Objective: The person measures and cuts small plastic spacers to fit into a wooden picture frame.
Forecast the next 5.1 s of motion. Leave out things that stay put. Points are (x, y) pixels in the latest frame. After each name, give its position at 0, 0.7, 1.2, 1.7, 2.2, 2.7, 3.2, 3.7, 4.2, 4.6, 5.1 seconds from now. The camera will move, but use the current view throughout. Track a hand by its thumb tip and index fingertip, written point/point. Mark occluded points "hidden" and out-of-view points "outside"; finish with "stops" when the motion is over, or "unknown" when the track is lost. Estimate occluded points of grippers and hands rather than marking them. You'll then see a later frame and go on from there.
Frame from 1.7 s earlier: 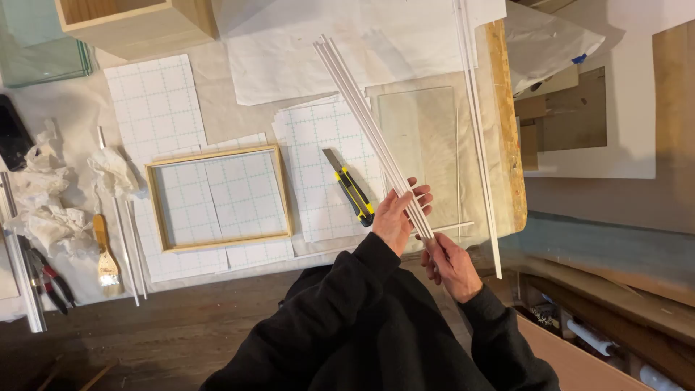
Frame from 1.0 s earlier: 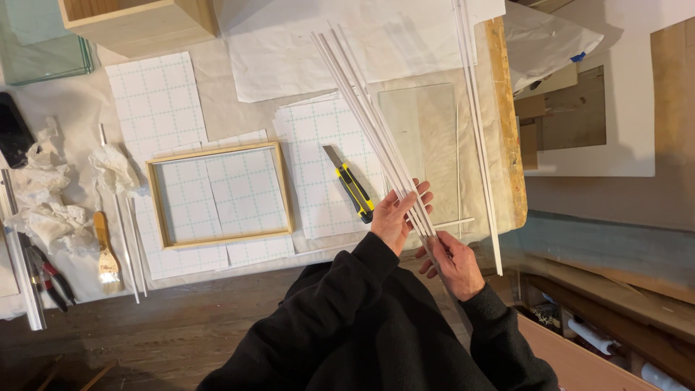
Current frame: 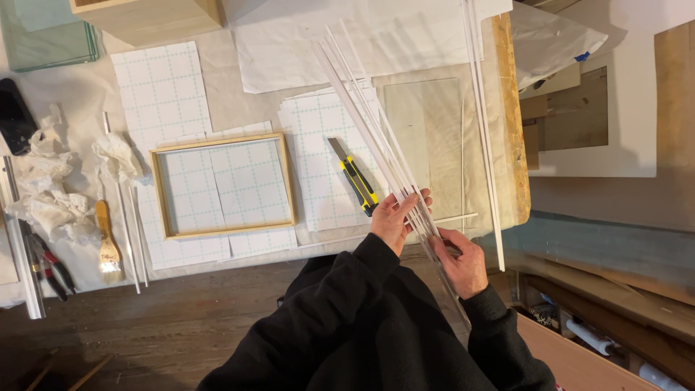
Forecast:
bundle of long white plastic strips: (400, 180) (404, 186) (408, 187) (409, 187) (410, 190) (409, 194) (408, 193) (407, 195) (406, 193) (426, 185) (500, 146)
left hand: (413, 195)/(418, 190) (416, 198)/(419, 189) (419, 200)/(424, 191) (419, 202)/(425, 192) (415, 200)/(426, 191) (412, 204)/(424, 191) (410, 203)/(421, 193) (407, 197)/(425, 191) (405, 193)/(423, 187) (425, 180)/(442, 175) (430, 224)/(442, 218)
right hand: (434, 242)/(434, 230) (437, 240)/(438, 232) (436, 240)/(437, 234) (433, 244)/(431, 239) (433, 247)/(429, 239) (430, 251)/(429, 237) (429, 250)/(425, 245) (428, 255)/(424, 252) (426, 253)/(420, 250) (443, 243)/(435, 242) (494, 160)/(488, 162)

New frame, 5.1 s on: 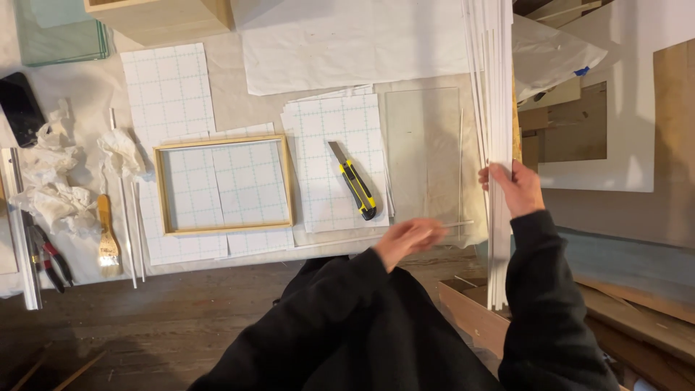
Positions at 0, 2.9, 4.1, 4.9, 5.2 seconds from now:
medium white plastic spacer strip: (124, 201) (124, 201) (113, 182) (121, 165) (141, 133)
short white plastic spacer strip: (139, 231) (95, 226) (113, 203) stops
left hand: (426, 228)/(438, 222) (128, 228)/(127, 227) (102, 201)/(99, 201) (95, 160)/(97, 154) (122, 136)/(121, 130)

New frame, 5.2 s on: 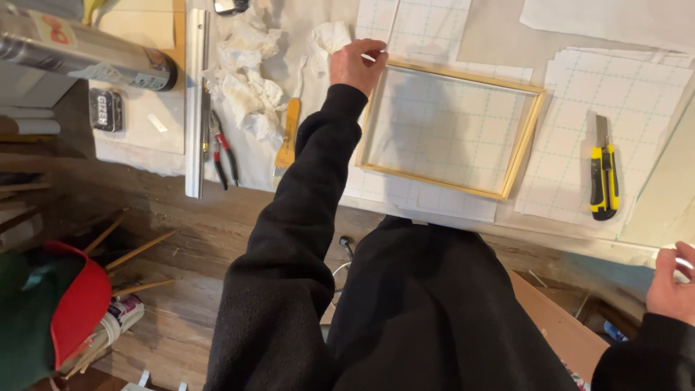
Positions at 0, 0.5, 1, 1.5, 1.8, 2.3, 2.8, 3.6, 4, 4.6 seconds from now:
medium white plastic spacer strip: (384, 54) (384, 52) (380, 56) (379, 59) (370, 87) (364, 132) (357, 161) (356, 164) (340, 133) (331, 85)
left hand: (384, 54)/(383, 46) (383, 55)/(383, 45) (378, 60)/(377, 51) (377, 62)/(375, 54) (365, 102)/(362, 94) (358, 163)/(354, 155) (354, 191)/(351, 184) (353, 191)/(351, 184) (334, 159)/(333, 151) (327, 89)/(329, 68)

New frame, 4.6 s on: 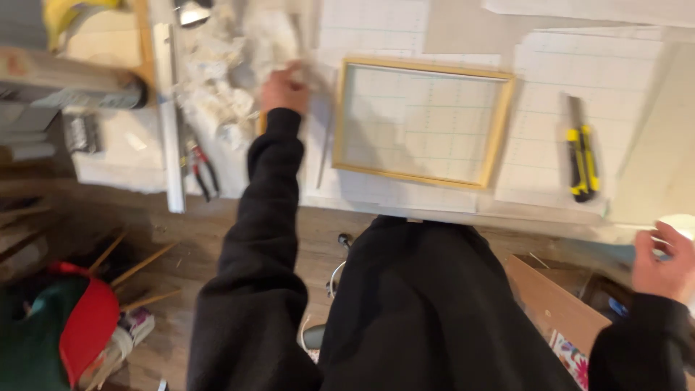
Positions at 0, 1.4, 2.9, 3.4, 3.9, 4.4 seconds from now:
medium white plastic spacer strip: (302, 81) (354, 110) (172, 177) (166, 187) (190, 172) (291, 139)
medium white plastic spacer strip: (298, 65) (396, 147) (207, 158) (202, 167) (222, 154) (304, 130)
left hand: (299, 87)/(298, 64) (346, 134)/(350, 113) (215, 188)/(204, 171) (209, 192)/(205, 178) (220, 180)/(223, 164) (311, 172)/(303, 156)
right hand: (642, 239)/(655, 233) (394, 202)/(390, 191) (258, 191)/(254, 179) (258, 193)/(250, 182) (282, 212)/(276, 203) (317, 199)/(315, 192)

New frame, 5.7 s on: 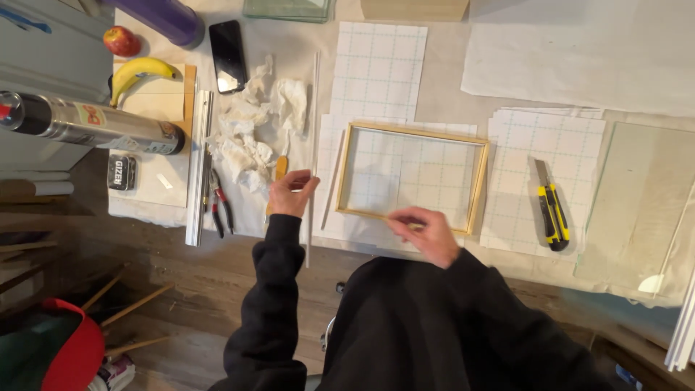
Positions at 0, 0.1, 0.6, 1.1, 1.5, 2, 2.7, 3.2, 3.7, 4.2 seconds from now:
long white plastic strip: hidden hidden hidden hidden hidden outside (533, 292) (486, 293) (468, 293) (472, 296)
medium white plastic spacer strip: (313, 157) (310, 155) (317, 136) (308, 156) stops
medium white plastic spacer strip: (314, 157) (311, 155) (319, 137) (314, 150) (310, 160) stops
left hand: (317, 180)/(310, 174) (312, 171)/(305, 166) (314, 154)/(307, 151) (312, 174)/(302, 166) (331, 228)/(324, 222) (348, 243)/(340, 237) (404, 245)/(402, 219) (353, 269)/(367, 258) (333, 278)/(348, 267) (338, 278)/(348, 268)
right hand: (393, 226)/(388, 219) (419, 233)/(415, 227) (570, 285)/(572, 277) outside outside outside (604, 322)/(596, 312) (594, 320)/(585, 299) (628, 326)/(614, 306) (628, 332)/(618, 319)

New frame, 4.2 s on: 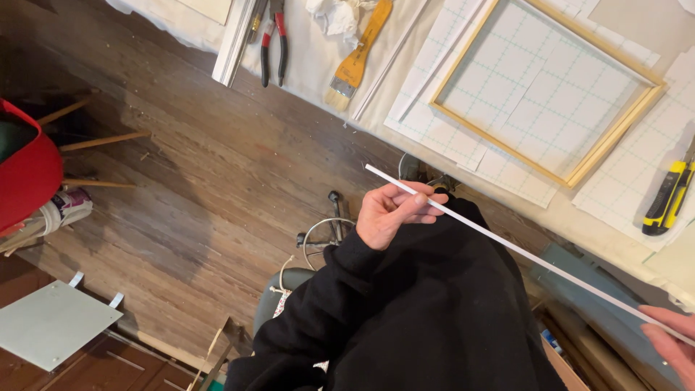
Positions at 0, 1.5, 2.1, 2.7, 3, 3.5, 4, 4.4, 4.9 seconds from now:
long white plastic strip: (532, 256) (566, 217) (551, 202) (547, 193) (551, 196) (569, 206) (569, 205) (570, 203) (584, 210)
left hand: (417, 197)/(429, 189) (428, 157)/(425, 147) (396, 136)/(391, 118) (401, 116)/(406, 107) (401, 112)/(404, 108) (407, 112)/(407, 109) (407, 115)/(411, 115) (488, 164)/(498, 161) (518, 180)/(522, 179)
right hand: (650, 330)/(646, 316) (579, 231)/(582, 217) (563, 214)/(563, 201) (554, 209)/(556, 196) (553, 204)/(555, 195) (540, 200)/(545, 189) (538, 194)/(541, 188) (540, 191)/(545, 187) (540, 190)/(546, 183)

